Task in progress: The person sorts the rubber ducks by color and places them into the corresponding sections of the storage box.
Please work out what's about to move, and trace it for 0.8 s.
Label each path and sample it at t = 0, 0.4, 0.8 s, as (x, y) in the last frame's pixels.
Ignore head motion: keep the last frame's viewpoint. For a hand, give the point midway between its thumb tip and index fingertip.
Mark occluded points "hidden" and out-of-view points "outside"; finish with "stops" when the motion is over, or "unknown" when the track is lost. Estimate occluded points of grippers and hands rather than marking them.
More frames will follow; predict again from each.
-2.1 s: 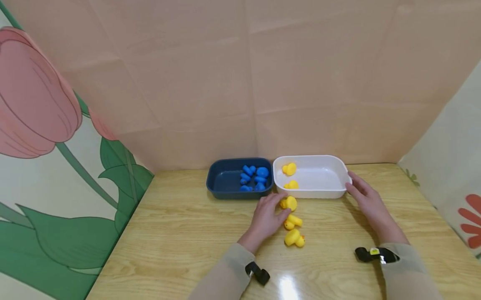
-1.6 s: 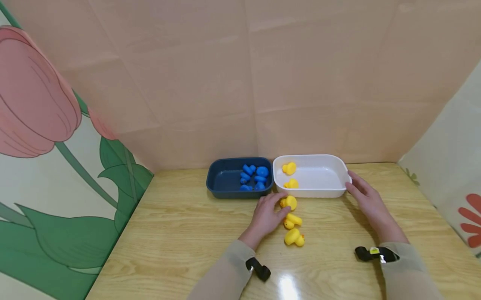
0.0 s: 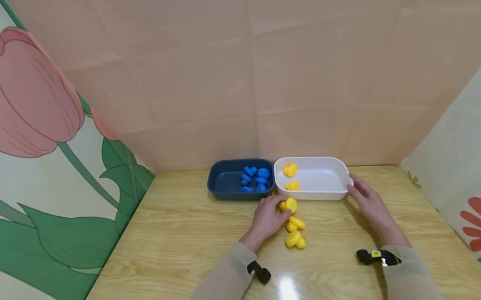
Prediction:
yellow rubber duck: (290, 205) (291, 201) (286, 189)
left hand: (298, 205) (300, 201) (294, 188)

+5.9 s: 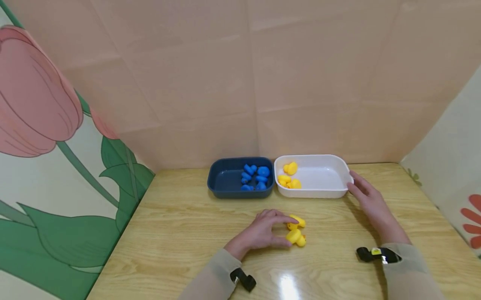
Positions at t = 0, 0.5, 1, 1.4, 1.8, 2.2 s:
yellow rubber duck: (295, 238) (295, 238) (295, 238) (293, 228) (287, 208) (287, 192)
left hand: (305, 235) (305, 239) (305, 238) (302, 229) (297, 209) (297, 194)

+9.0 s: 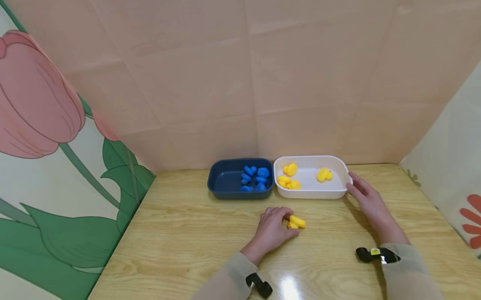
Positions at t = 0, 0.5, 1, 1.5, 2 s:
yellow rubber duck: (296, 223) (297, 223) (297, 219) (296, 209) (293, 190)
left hand: (306, 222) (306, 223) (307, 221) (305, 209) (302, 191)

